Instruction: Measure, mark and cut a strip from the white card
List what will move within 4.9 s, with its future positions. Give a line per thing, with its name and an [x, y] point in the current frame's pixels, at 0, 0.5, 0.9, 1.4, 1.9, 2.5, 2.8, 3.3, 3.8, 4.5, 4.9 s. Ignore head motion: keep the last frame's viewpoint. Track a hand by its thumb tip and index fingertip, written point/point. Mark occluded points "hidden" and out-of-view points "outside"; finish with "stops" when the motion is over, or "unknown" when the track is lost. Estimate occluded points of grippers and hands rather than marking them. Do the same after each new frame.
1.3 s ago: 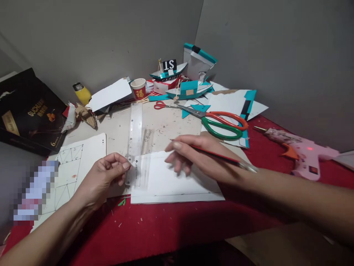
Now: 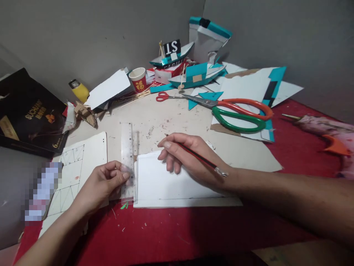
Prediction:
red and black pencil: [196, 155] [193, 160] [193, 162] [193, 163] [195, 150] [166, 146] [173, 149] [171, 153] stops
right hand: [161, 142]/[158, 149] [160, 150]/[161, 155] [158, 151]/[158, 156] [158, 152]/[158, 157] [161, 139]/[153, 138] [142, 156]/[143, 155] [149, 158]/[148, 158] [148, 158]/[146, 160] stops

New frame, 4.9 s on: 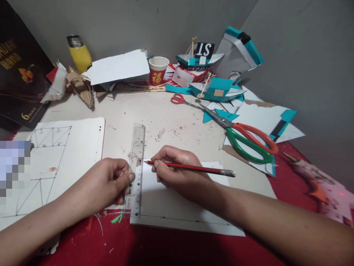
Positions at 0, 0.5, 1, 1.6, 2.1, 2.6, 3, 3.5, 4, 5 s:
clear plastic ruler: [136, 166] [143, 175] [158, 164] [166, 167] [165, 167] [163, 168] [161, 167] [159, 169] stops
red and black pencil: [189, 168] [259, 136] [306, 164] [269, 160] [264, 160] [274, 171] [214, 152] [213, 157] [212, 158] [316, 136]
left hand: [138, 176]/[126, 189] [152, 191]/[131, 202] [168, 182]/[151, 191] [169, 181]/[156, 189] [169, 179]/[156, 188] [167, 179]/[154, 186] [166, 179]/[154, 186] [162, 182]/[152, 186] [163, 181]/[152, 187] [167, 179]/[151, 187]
right hand: [157, 164]/[154, 168] [189, 131]/[181, 133] [250, 152]/[237, 163] [212, 161]/[218, 169] [205, 161]/[213, 170] [206, 173]/[209, 175] [177, 162]/[180, 162] [177, 162]/[179, 168] [176, 163]/[178, 168] [212, 141]/[211, 142]

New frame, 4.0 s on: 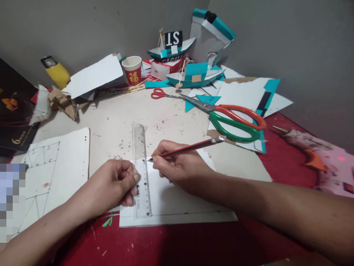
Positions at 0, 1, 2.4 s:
red and black pencil: [186, 149] [251, 112] [256, 206]
right hand: [154, 160]/[156, 165] [170, 134]/[169, 135] [222, 192]/[214, 162]

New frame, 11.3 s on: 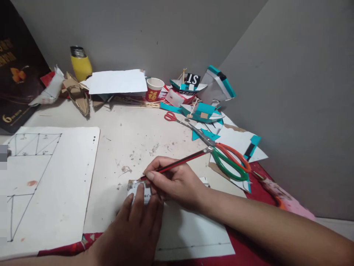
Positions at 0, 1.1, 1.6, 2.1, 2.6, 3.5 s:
red and black pencil: [176, 163] [150, 154] [151, 159] [157, 161] [166, 159] [181, 162]
left hand: [172, 255]/[162, 203] [170, 253]/[162, 204] [169, 251]/[161, 203] [164, 239]/[162, 203] [172, 254]/[161, 204] [170, 251]/[163, 202]
right hand: [144, 176]/[147, 179] [134, 174]/[137, 179] [137, 177]/[145, 183] [142, 179]/[150, 186] [151, 177]/[159, 183] [161, 178]/[170, 185]

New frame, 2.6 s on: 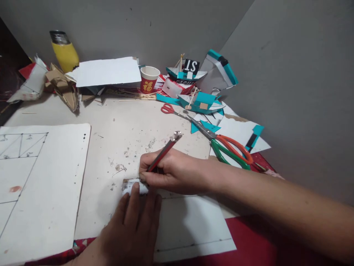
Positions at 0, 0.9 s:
clear plastic ruler: [152, 190] [161, 190]
red and black pencil: [161, 156] [178, 159]
right hand: [145, 177]/[154, 183] [156, 177]/[167, 185]

